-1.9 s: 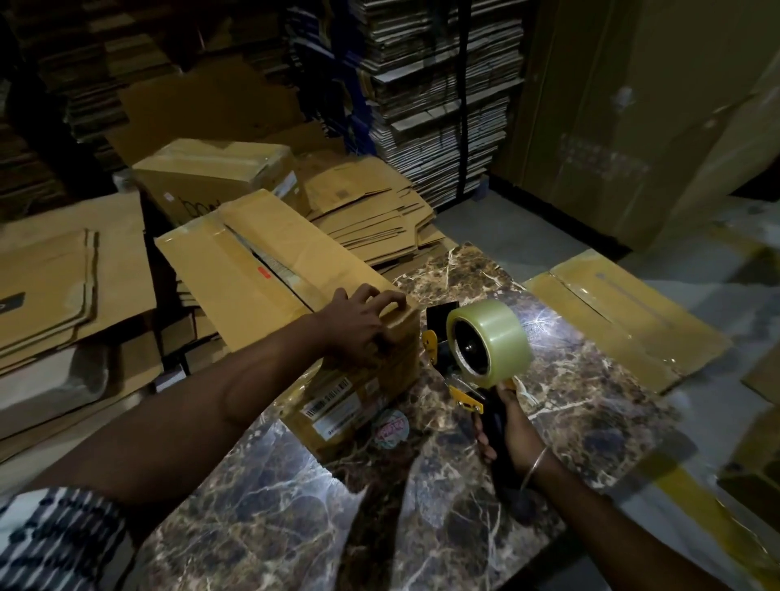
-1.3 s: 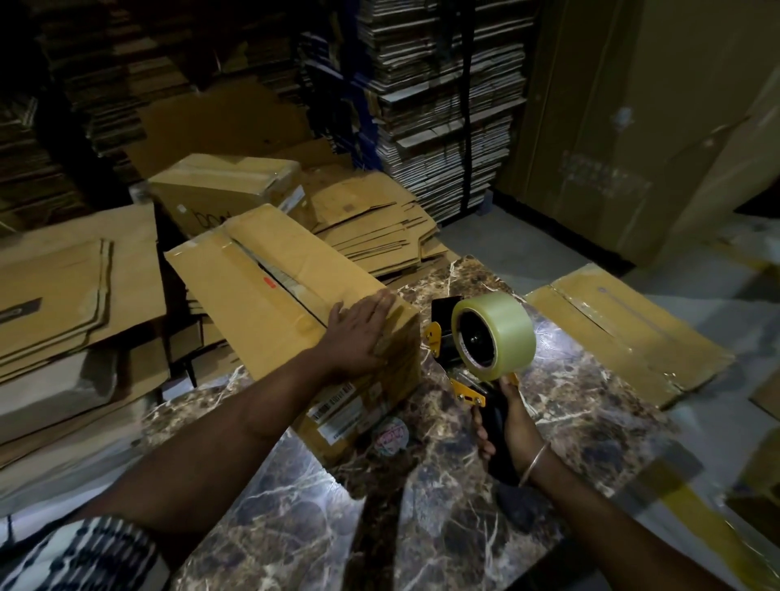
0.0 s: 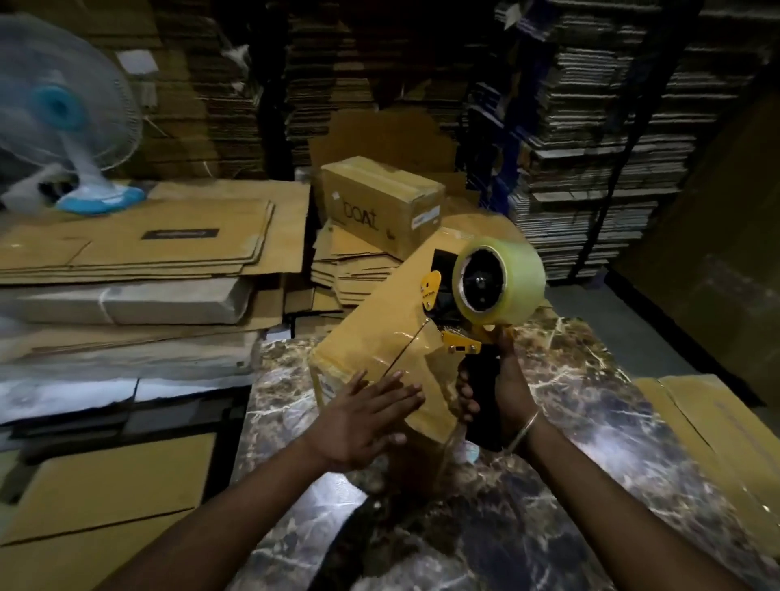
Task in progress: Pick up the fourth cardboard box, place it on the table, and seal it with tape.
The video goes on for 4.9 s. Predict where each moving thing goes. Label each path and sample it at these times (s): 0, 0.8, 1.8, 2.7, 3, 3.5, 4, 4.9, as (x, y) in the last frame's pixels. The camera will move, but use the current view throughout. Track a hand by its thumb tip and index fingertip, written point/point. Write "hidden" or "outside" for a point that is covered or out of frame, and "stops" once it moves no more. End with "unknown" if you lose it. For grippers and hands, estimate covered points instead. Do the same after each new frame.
long brown cardboard box: (408, 335) (456, 333) stops
yellow and black tape dispenser: (480, 311) (441, 310) (409, 319) (391, 329) (377, 332) (360, 338) (351, 340) (348, 341)
left hand: (400, 430)/(417, 390) (424, 394)/(355, 394) (340, 336)/(376, 362) (332, 360)/(337, 354) (308, 331)/(314, 328) (302, 327)/(310, 336) (310, 335)/(314, 339) (314, 333)/(310, 345)
right hand: (500, 327)/(466, 381) (461, 322)/(437, 377) (432, 335)/(423, 390) (409, 335)/(395, 388) (405, 342)/(398, 368) (386, 347)/(372, 389) (372, 345)/(367, 395) (368, 336)/(375, 391)

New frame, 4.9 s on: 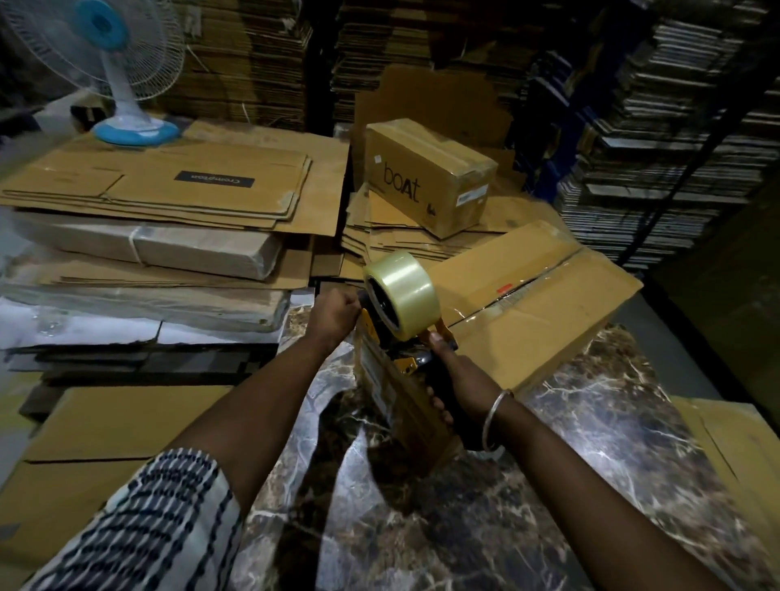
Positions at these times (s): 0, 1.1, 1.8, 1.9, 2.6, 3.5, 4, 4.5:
long brown cardboard box: (490, 327) (492, 322) (501, 324) (502, 321) (500, 312) (501, 310) (494, 306) (503, 301)
yellow and black tape dispenser: (402, 325) (429, 340) (449, 363) (453, 363) (452, 352) (457, 358) (485, 387) (482, 380)
left hand: (353, 306)/(350, 319) (380, 319)/(380, 285) (397, 321)/(405, 289) (405, 345)/(417, 326) (407, 322)/(419, 311) (409, 347)/(430, 334) (418, 356)/(442, 332) (421, 346)/(441, 334)
right hand: (428, 325)/(423, 382) (461, 350)/(450, 409) (486, 374)/(475, 440) (488, 377)/(475, 441) (488, 363)/(458, 395) (495, 367)/(494, 441) (519, 403)/(508, 467) (511, 390)/(506, 457)

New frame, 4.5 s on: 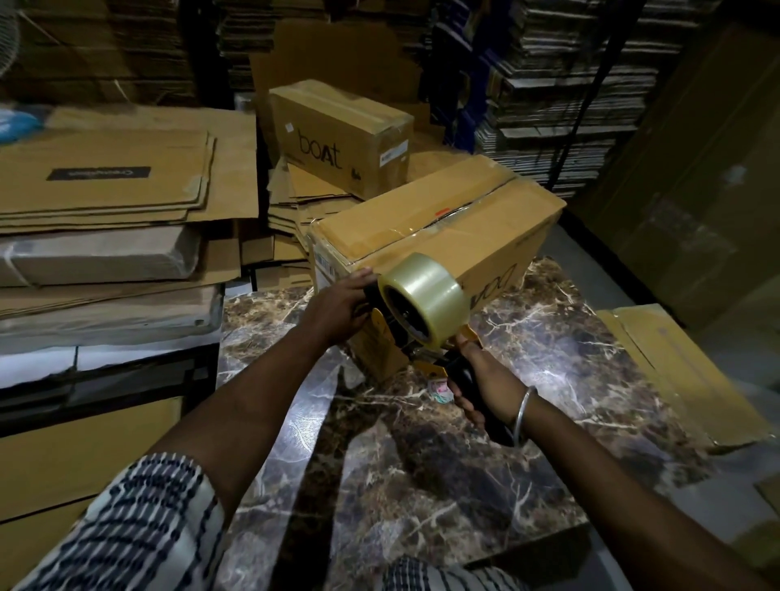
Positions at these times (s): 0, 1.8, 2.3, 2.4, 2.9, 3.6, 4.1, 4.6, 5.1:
long brown cardboard box: (433, 246) (454, 248) (466, 244) (465, 243) (467, 242) (464, 239) (462, 236) (459, 238) (454, 240)
yellow and black tape dispenser: (427, 327) (465, 391) (461, 383) (461, 382) (457, 374) (456, 365) (501, 344) (517, 331) (526, 315)
left hand: (365, 310)/(383, 293) (415, 332)/(429, 334) (418, 343)/(434, 345) (417, 342)/(431, 341) (419, 341)/(422, 343) (403, 328)/(422, 323) (423, 327)/(423, 316) (407, 327)/(429, 324) (415, 328)/(452, 262)
right hand: (455, 330)/(460, 393) (487, 420)/(484, 427) unknown

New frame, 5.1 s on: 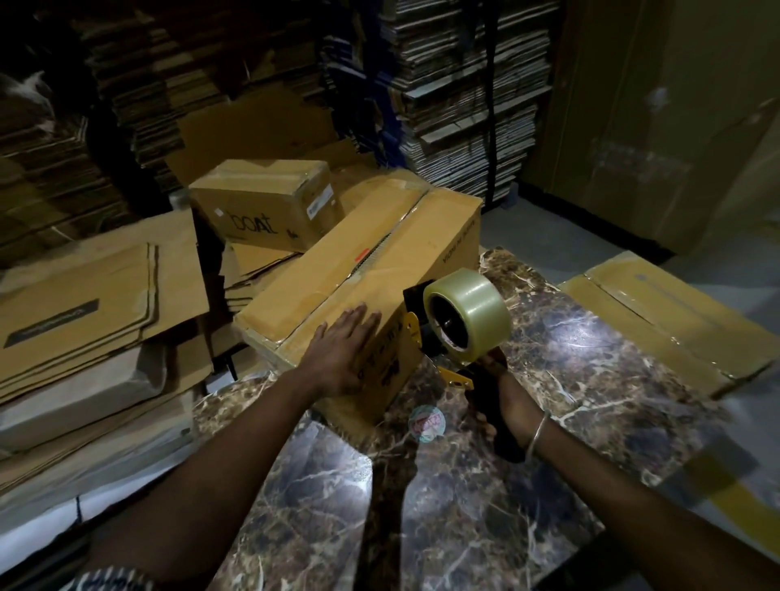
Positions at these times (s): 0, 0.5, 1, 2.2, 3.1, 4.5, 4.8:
long brown cardboard box: (363, 290) (374, 344) (391, 383) (390, 378) (324, 411) stops
yellow and black tape dispenser: (461, 338) (415, 321) (312, 346) (288, 364) (438, 281) (527, 250) (532, 250)
left hand: (363, 385)/(375, 307) (318, 464)/(345, 384) (243, 551)/(264, 499) (125, 532)/(133, 507) (394, 317)/(427, 323) (472, 279)/(483, 293) (480, 284)/(491, 297)
right hand: (475, 356)/(464, 388) (436, 335)/(415, 371) (340, 356)/(323, 432) (317, 371)/(325, 443) (467, 290)/(446, 353) (558, 261)/(513, 308) (569, 258)/(521, 306)

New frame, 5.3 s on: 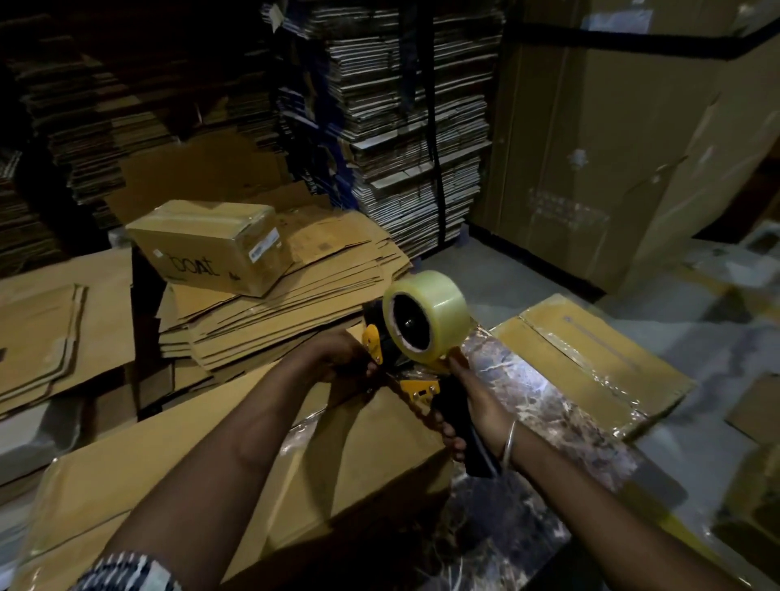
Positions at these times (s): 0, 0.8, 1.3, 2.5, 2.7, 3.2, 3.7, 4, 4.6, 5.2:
long brown cardboard box: (244, 475) (244, 475) (244, 475) (244, 475) (244, 475) (253, 458) (235, 452) (235, 453) (229, 451) (227, 443)
yellow and black tape dispenser: (419, 346) (427, 334) (420, 324) (411, 328) (438, 355) (438, 358) (402, 339) (426, 362) (406, 343) (426, 364)
left hand: (366, 359)/(371, 360) (369, 319)/(371, 315) (370, 301)/(366, 306) (369, 313)/(357, 339) (372, 313)/(358, 334) (394, 337)/(393, 336) (353, 320)/(361, 319) (354, 323)/(366, 313) (364, 338)/(378, 335) (379, 342)/(398, 336)
right hand: (444, 358)/(438, 423) (453, 352)/(441, 404) (442, 340)/(430, 392) (438, 337)/(438, 395) (468, 367)/(469, 433) (466, 371)/(467, 437) (430, 347)/(440, 407) (458, 376)/(467, 442) (434, 357)/(447, 416) (460, 381)/(466, 442)

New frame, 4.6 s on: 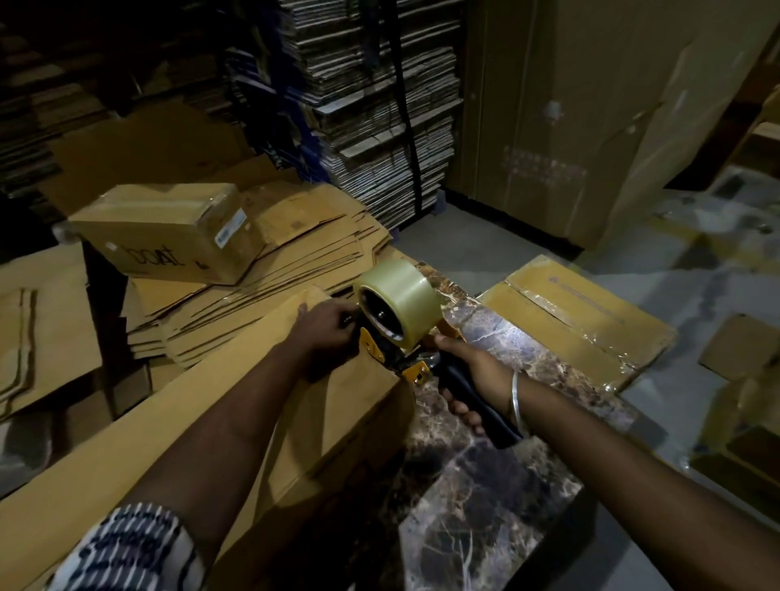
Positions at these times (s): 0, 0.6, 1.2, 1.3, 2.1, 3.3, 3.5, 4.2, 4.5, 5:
long brown cardboard box: (219, 451) (218, 448) (222, 451) (221, 451) (227, 443) (225, 440) (226, 439) (228, 435) (225, 448) (224, 454)
yellow and black tape dispenser: (400, 325) (423, 345) (431, 352) (440, 361) (431, 356) (443, 386) (445, 382) (479, 374) (469, 378) (461, 390)
left hand: (352, 321)/(367, 316) (368, 324)/(389, 316) (381, 332)/(388, 335) (387, 331)/(389, 339) (383, 335)/(380, 344) (382, 353)/(397, 344) (388, 352)/(400, 346) (398, 354)/(399, 346) (411, 379)/(417, 353) (403, 370)/(419, 355)
right hand: (432, 337)/(451, 399) (461, 359)/(473, 423) (471, 371)/(480, 434) (471, 379)/(488, 443) (459, 379)/(474, 436) (475, 401)/(469, 454) (474, 400)/(468, 453) (494, 396)/(514, 418) (483, 407)/(500, 412) (472, 421)/(491, 414)

